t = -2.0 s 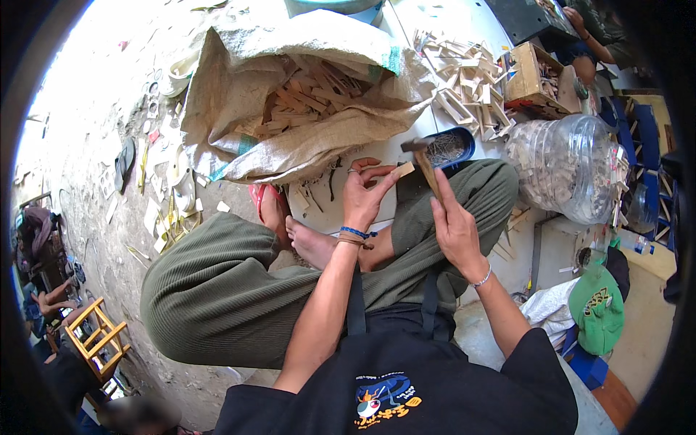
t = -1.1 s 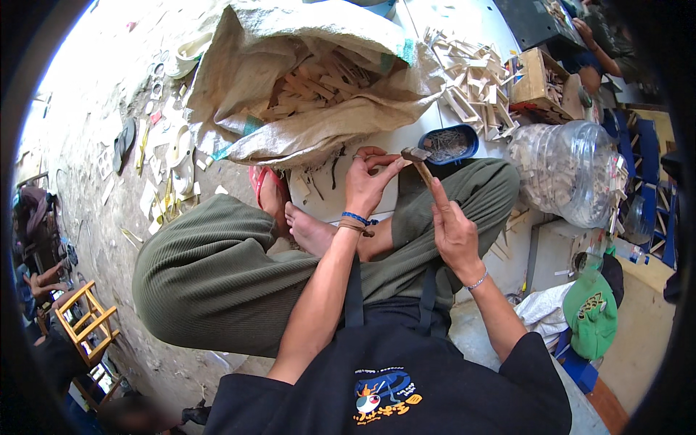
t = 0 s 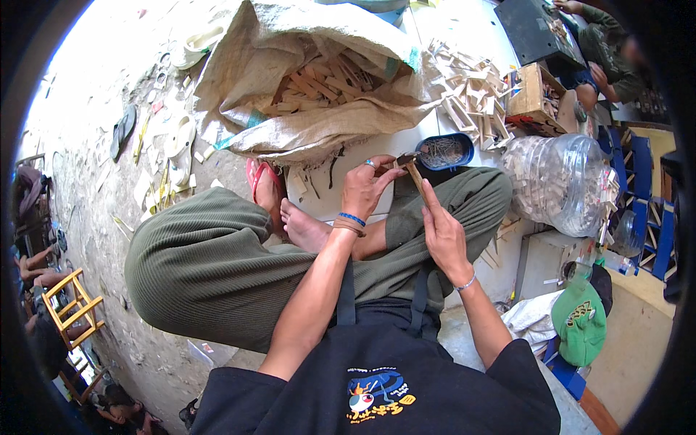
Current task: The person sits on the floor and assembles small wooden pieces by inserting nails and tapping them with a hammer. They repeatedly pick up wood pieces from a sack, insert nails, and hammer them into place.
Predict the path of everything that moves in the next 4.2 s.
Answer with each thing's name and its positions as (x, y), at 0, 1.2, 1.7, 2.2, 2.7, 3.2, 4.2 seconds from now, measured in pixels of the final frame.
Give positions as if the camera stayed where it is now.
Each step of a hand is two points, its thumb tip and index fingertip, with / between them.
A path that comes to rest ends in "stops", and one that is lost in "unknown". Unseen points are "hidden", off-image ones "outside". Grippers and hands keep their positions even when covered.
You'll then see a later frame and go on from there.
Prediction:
wooden-handled hammer: (421, 186) (420, 189) (417, 189) (422, 187) (424, 186) (468, 264) (478, 276)
small U-shaped wooden frame: (396, 166) (399, 167) (401, 163) (399, 166) (402, 163) (401, 169) (445, 222)
left hand: (400, 173)/(391, 161) (396, 172)/(392, 161) (395, 171)/(390, 161) (394, 171)/(391, 162) (399, 172)/(391, 161) (386, 142)/(394, 126) (406, 236)/(457, 190)
right hand: (426, 211)/(429, 179) (431, 214)/(431, 184) (429, 214)/(427, 184) (430, 214)/(426, 184) (433, 215)/(436, 184) (457, 266)/(466, 255) (442, 231)/(474, 183)

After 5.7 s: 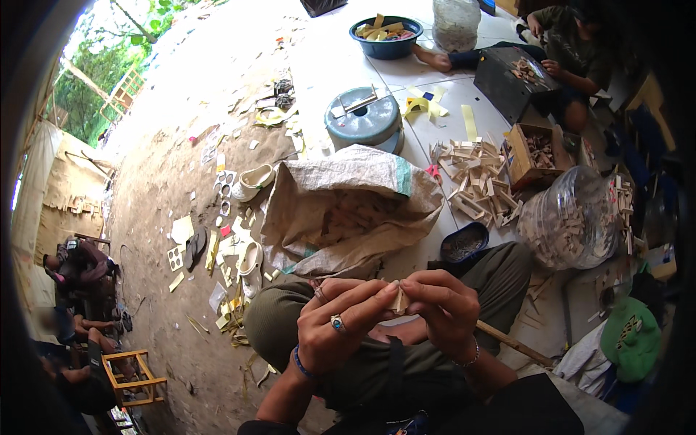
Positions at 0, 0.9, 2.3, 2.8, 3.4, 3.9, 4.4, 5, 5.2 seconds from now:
long wooden strip: hidden hidden hidden (371, 225) (361, 270) (345, 337) (386, 295) (394, 275) (399, 276)
short wooden piece: hidden hidden hidden hidden hidden (402, 301) (419, 274) (433, 274) (427, 274)
left hand: (385, 312)/(396, 285) (385, 313)/(396, 287) (373, 374)/(369, 331) (355, 394)/(358, 346) (346, 376)/(345, 345) (337, 345)/(326, 328) (361, 283)/(365, 281) (389, 264)/(398, 262) (396, 265)/(405, 261)
right hand: (404, 303)/(401, 283) (402, 308)/(400, 287) (379, 229)/(375, 218) (381, 238)/(381, 225) (363, 382)/(352, 363) (401, 305)/(403, 293) (421, 277)/(425, 276) (441, 274)/(433, 267) (436, 280)/(429, 269)

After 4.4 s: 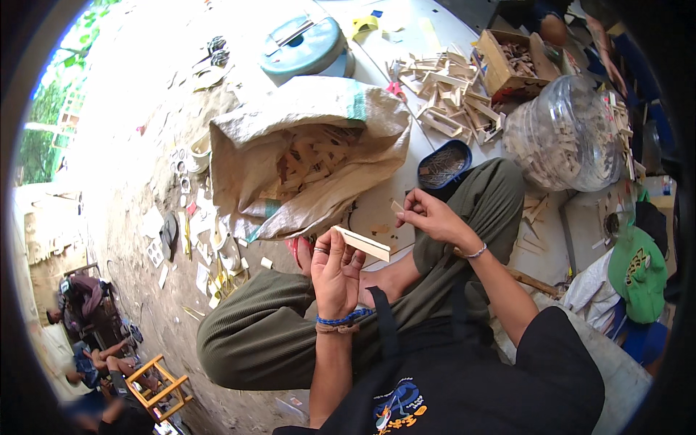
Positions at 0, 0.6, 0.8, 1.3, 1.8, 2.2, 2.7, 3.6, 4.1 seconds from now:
long wooden strip: (362, 243) (370, 215) (374, 215) (387, 226) (389, 231) (385, 229) hidden hidden hidden
short wooden piece: (398, 209) (413, 208) (405, 211) (415, 229) (418, 242) (415, 239) hidden hidden hidden
left hand: (329, 235)/(335, 231) (361, 203)/(371, 199) (368, 203)/(378, 197) (387, 208)/(402, 197) (384, 211)/(405, 200) (376, 210)/(390, 202) (297, 170)/(293, 170) (332, 136)/(323, 124) (330, 152)/(326, 141)
right hand: (401, 212)/(405, 210) (423, 206)/(411, 200) (418, 216)/(406, 204) (408, 244)/(409, 218) (398, 264)/(401, 233) (399, 261)/(397, 229) (438, 211)/(438, 202) (429, 205)/(432, 199) (428, 202)/(431, 196)

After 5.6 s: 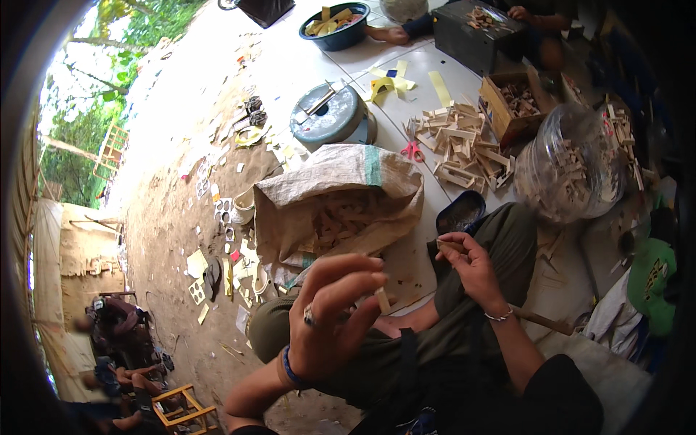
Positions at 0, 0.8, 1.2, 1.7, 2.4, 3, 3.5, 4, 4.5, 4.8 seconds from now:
short wooden piece: (450, 247) (457, 286) (449, 286) (444, 291) (434, 240) (435, 255) (437, 255) (438, 253) (438, 253) (433, 255)
long wooden strip: (382, 299) (424, 279) (419, 301) (408, 306) (419, 253) (427, 260) hidden hidden hidden hidden
left hand: (380, 295)/(373, 270) (422, 298)/(423, 263) (427, 312)/(423, 281) (415, 317)/(404, 281) (423, 261)/(421, 241) (429, 262)/(425, 248) stops
right hand: (445, 250)/(440, 239) (452, 289)/(443, 264) (450, 290)/(438, 277) (449, 294)/(435, 279) (438, 242)/(433, 239) (441, 251)/(438, 250) stops

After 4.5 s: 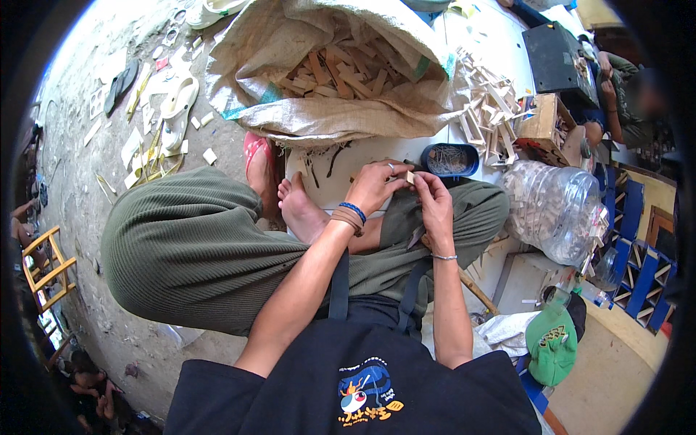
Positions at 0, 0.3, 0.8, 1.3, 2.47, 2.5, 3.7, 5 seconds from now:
right hand: (417, 178)/(412, 175) (417, 178)/(413, 175) (427, 172)/(423, 171) (470, 167)/(467, 162) (464, 168)/(466, 162) (463, 167)/(465, 161) (455, 157)/(459, 155) (424, 173)/(419, 172)

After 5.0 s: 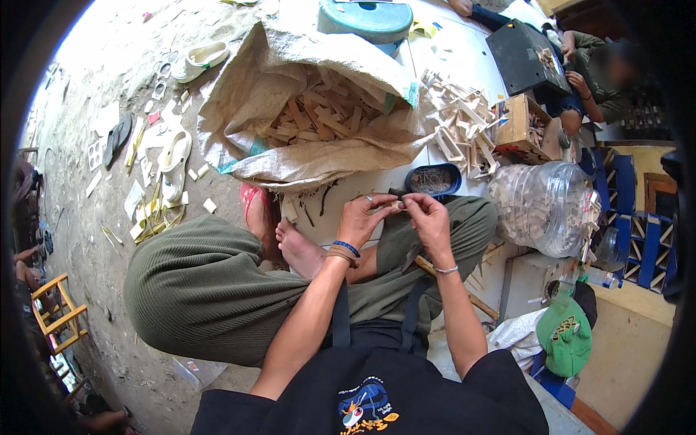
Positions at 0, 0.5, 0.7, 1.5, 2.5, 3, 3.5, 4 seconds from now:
woven sack of wood pieces: (311, 109) (311, 109) (311, 109) (311, 109) (311, 109) (311, 109) (311, 109) (304, 96)
left hand: (393, 209)/(393, 197) (394, 207)/(394, 197) (395, 207)/(394, 197) (395, 210)/(394, 198) (393, 211)/(392, 199) (394, 211)/(393, 198) (388, 210)/(388, 198) (379, 211)/(381, 198)
right hand: (409, 198)/(404, 198) (405, 201)/(406, 198) (406, 205)/(409, 201) (440, 189)/(443, 190) (446, 180)/(447, 183) (446, 175)/(446, 171) (429, 158)/(430, 155) (387, 86)/(379, 76)

